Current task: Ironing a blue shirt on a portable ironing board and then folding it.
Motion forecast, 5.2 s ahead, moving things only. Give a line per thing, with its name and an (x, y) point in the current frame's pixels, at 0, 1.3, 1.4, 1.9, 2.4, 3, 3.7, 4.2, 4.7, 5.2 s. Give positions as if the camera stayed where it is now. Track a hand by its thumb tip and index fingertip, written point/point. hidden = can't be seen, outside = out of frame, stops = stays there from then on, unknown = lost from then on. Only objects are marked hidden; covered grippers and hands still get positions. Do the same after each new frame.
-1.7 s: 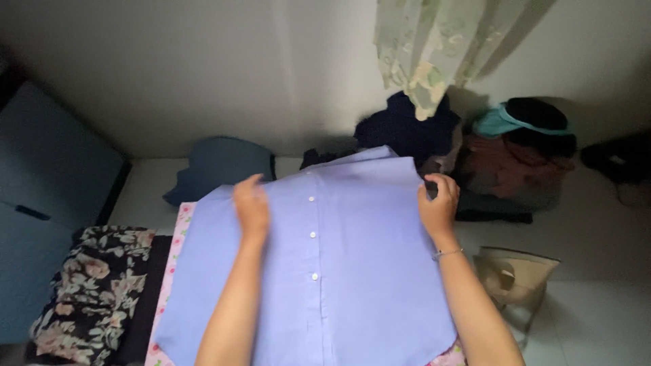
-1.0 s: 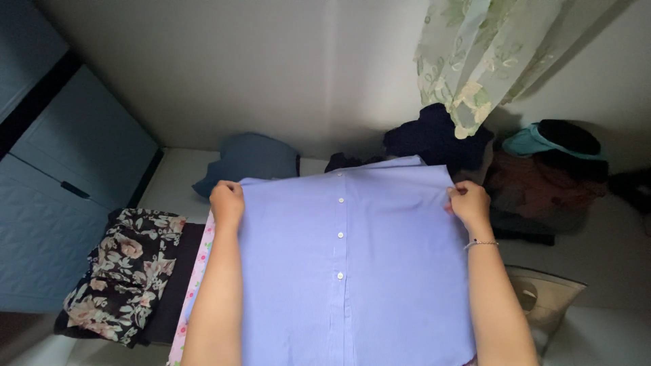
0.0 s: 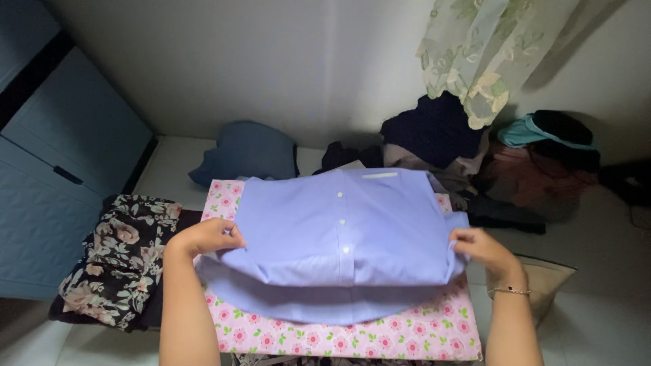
light blue shirt with white collar: (341, 244) (342, 250) (345, 250) (344, 257) (336, 261) (344, 260) (341, 263) (324, 241) (344, 192) (380, 144)
left hand: (244, 243)/(242, 245) (245, 170)/(247, 169) (240, 167)/(243, 164) (245, 238)/(248, 238) (334, 201)/(325, 199) (386, 226)/(389, 222) (394, 216)/(410, 204) (374, 275)/(370, 249) (395, 219)/(388, 187) (386, 216)/(386, 188)
right hand: (452, 248)/(450, 249) (435, 182)/(439, 165) (450, 183)/(453, 172) (448, 262)/(446, 259) (429, 270)/(431, 266) (433, 264)/(446, 255) (459, 265)/(475, 255) (435, 189)/(440, 171) (417, 134)/(421, 116) (426, 187)/(432, 174)

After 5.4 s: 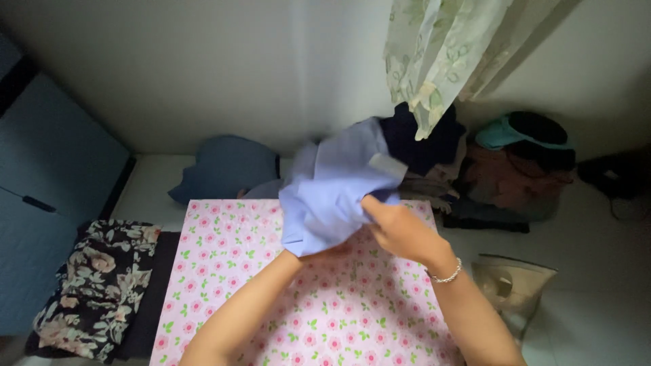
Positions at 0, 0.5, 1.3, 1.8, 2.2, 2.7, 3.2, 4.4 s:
light blue shirt with white collar: (336, 193) (335, 211) (313, 251) (321, 260) (316, 270) (298, 245) (310, 244) (318, 251)
left hand: (345, 253)/(345, 226) (282, 228)/(267, 201) (252, 243)/(232, 220) (315, 241)/(309, 233) (332, 238)/(309, 204) (202, 214)/(200, 212) (268, 240)/(239, 217) (220, 230)/(210, 227)
right hand: (371, 223)/(365, 208) (364, 277)/(346, 264) (345, 329)/(337, 308) (361, 241)/(378, 225) (329, 215)/(335, 208) (333, 235)/(335, 231) (371, 231)/(392, 224) (434, 211)/(438, 207)

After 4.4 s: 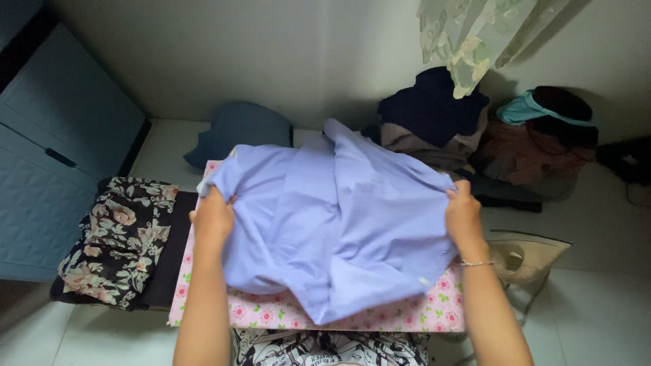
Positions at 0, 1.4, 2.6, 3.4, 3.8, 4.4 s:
left hand: (234, 197)/(223, 195) (401, 233)/(406, 210) (299, 200)/(287, 179) (283, 212)/(267, 183) (208, 198)/(209, 191) (190, 222)/(186, 204)
right hand: (450, 190)/(454, 186) (408, 227)/(415, 200) (342, 215)/(354, 185) (376, 231)/(387, 196) (280, 229)/(284, 219) (235, 233)/(243, 228)

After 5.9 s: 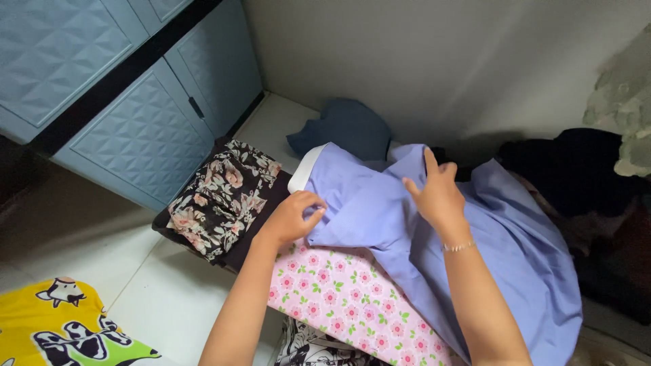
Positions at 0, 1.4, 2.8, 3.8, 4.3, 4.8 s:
light blue shirt with white collar: (422, 234) (433, 228) (430, 223) (443, 232) (442, 231) (428, 222)
left hand: (322, 214)/(322, 207) (299, 189)/(295, 190) (294, 179)/(286, 176) (482, 299)/(495, 289) (516, 278)/(512, 275) (495, 272)/(504, 258)
right hand: (404, 183)/(430, 154) (395, 203)/(400, 198) (473, 256)/(465, 242) (540, 361)/(546, 346) (648, 341)/(630, 325) (576, 292)/(574, 287)

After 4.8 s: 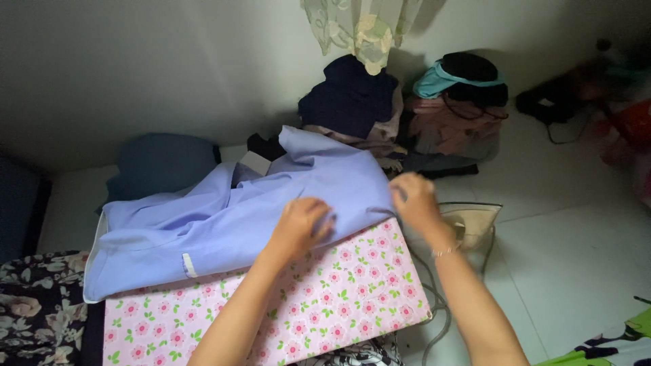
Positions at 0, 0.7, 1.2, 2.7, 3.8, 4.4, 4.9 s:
light blue shirt with white collar: (259, 213) (259, 207) (273, 221) (270, 223) (268, 226) (270, 238) (275, 234)
left hand: (329, 218)/(327, 204) (262, 246)/(293, 218) (245, 284)/(276, 251) (277, 211)/(281, 192) (145, 279)/(107, 264) (158, 258)/(153, 239) (163, 264)/(151, 268)
right hand: (394, 193)/(392, 189) (411, 212)/(400, 200) (442, 237)/(433, 230) (319, 220)/(321, 208) (257, 274)/(245, 235) (238, 228)/(253, 223) (209, 200)/(203, 181)

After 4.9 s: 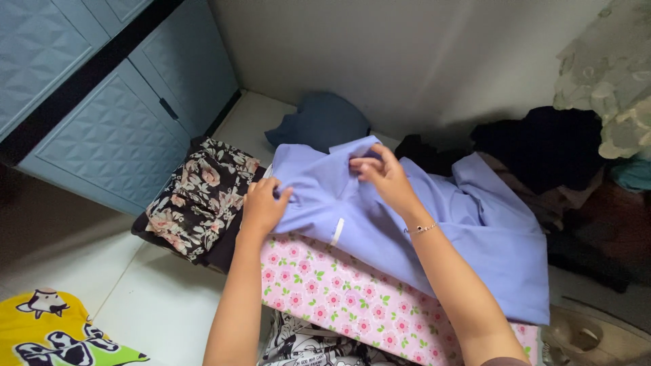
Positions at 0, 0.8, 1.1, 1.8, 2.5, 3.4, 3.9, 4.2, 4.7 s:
left hand: (297, 196)/(283, 193) (282, 189)/(271, 183) (275, 189)/(269, 183) (256, 198)/(248, 181) (337, 198)/(335, 197) (346, 217)/(354, 209) (335, 219)/(341, 212) (327, 212)/(331, 205) (355, 240)/(357, 202)
right hand: (366, 165)/(368, 146) (344, 245)/(341, 230) (341, 244)/(343, 217) (313, 264)/(316, 221) (369, 184)/(371, 181) (358, 129)/(361, 111) (437, 207)/(452, 197) (385, 219)/(397, 208) (493, 212)/(505, 203)

